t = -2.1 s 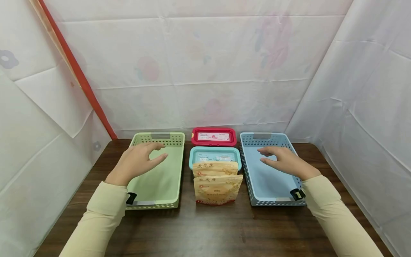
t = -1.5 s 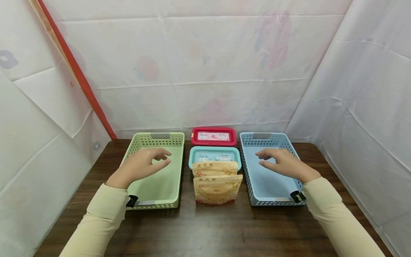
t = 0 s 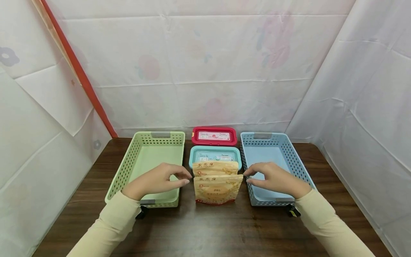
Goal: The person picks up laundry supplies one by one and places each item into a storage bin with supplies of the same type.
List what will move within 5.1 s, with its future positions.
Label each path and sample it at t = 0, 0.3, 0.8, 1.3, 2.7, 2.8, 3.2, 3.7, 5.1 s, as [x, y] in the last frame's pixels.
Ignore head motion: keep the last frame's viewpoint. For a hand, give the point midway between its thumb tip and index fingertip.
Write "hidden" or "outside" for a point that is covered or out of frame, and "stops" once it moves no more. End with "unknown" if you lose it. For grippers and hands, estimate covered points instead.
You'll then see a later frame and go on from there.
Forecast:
yellow laundry soap pouch: [217, 189] [217, 189] [217, 189] [217, 189] [218, 188] [218, 187] [218, 185] [218, 178] [212, 168]
left hand: [184, 181] [187, 184] [190, 188] [189, 191] [190, 186] [190, 185] [190, 182] [189, 175] [180, 159]
right hand: [240, 180] [237, 184] [235, 186] [233, 188] [236, 186] [235, 184] [236, 182] [238, 176] [233, 164]

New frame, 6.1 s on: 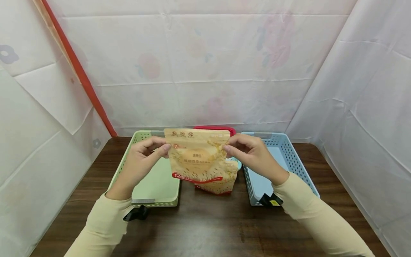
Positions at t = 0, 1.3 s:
yellow laundry soap pouch: [197, 156] [168, 136]
left hand: [163, 147] [136, 128]
right hand: [220, 151] [187, 128]

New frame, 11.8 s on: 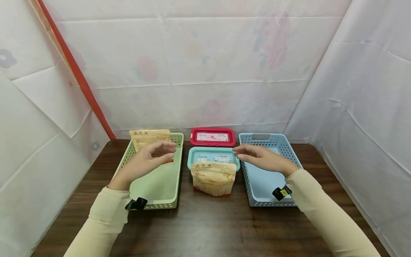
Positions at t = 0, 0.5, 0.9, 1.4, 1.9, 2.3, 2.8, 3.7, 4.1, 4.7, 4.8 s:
yellow laundry soap pouch: [213, 178] [213, 178] [213, 178] [213, 178] [213, 179] [213, 179] [213, 179] [214, 179] [213, 178] [212, 171] [212, 170]
left hand: [168, 152] [175, 160] [183, 168] [186, 171] [189, 173] [189, 173] [189, 173] [189, 174] [187, 172] [187, 165] [187, 163]
right hand: [231, 155] [230, 163] [226, 169] [225, 174] [227, 178] [227, 179] [227, 179] [226, 177] [226, 174] [229, 166] [229, 165]

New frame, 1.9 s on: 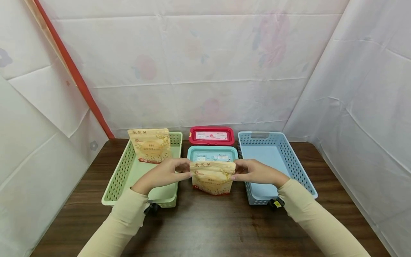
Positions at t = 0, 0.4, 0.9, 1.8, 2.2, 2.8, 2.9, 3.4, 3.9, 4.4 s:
yellow laundry soap pouch: [213, 178] [212, 178] [212, 178] [213, 178] [212, 177] [211, 170] [211, 169] [211, 163] [208, 161] [200, 158]
left hand: [188, 173] [188, 173] [188, 172] [188, 173] [186, 171] [186, 164] [186, 162] [184, 158] [180, 155] [172, 151]
right hand: [226, 177] [226, 178] [227, 177] [225, 176] [225, 173] [228, 165] [228, 164] [228, 157] [225, 155] [217, 151]

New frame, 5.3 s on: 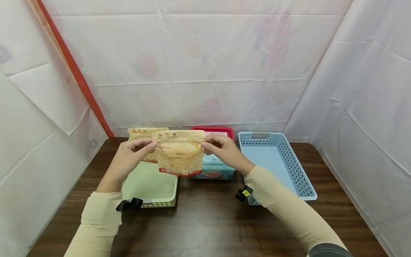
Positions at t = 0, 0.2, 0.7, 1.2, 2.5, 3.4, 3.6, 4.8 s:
yellow laundry soap pouch: [179, 153] [174, 152] [165, 150] [157, 149] [148, 151] [148, 155] [147, 156] [146, 158]
left hand: [150, 144] [144, 143] [136, 142] [127, 141] [118, 145] [119, 150] [119, 151] [118, 154]
right hand: [197, 146] [191, 145] [182, 144] [173, 142] [161, 143] [159, 149] [159, 150] [157, 153]

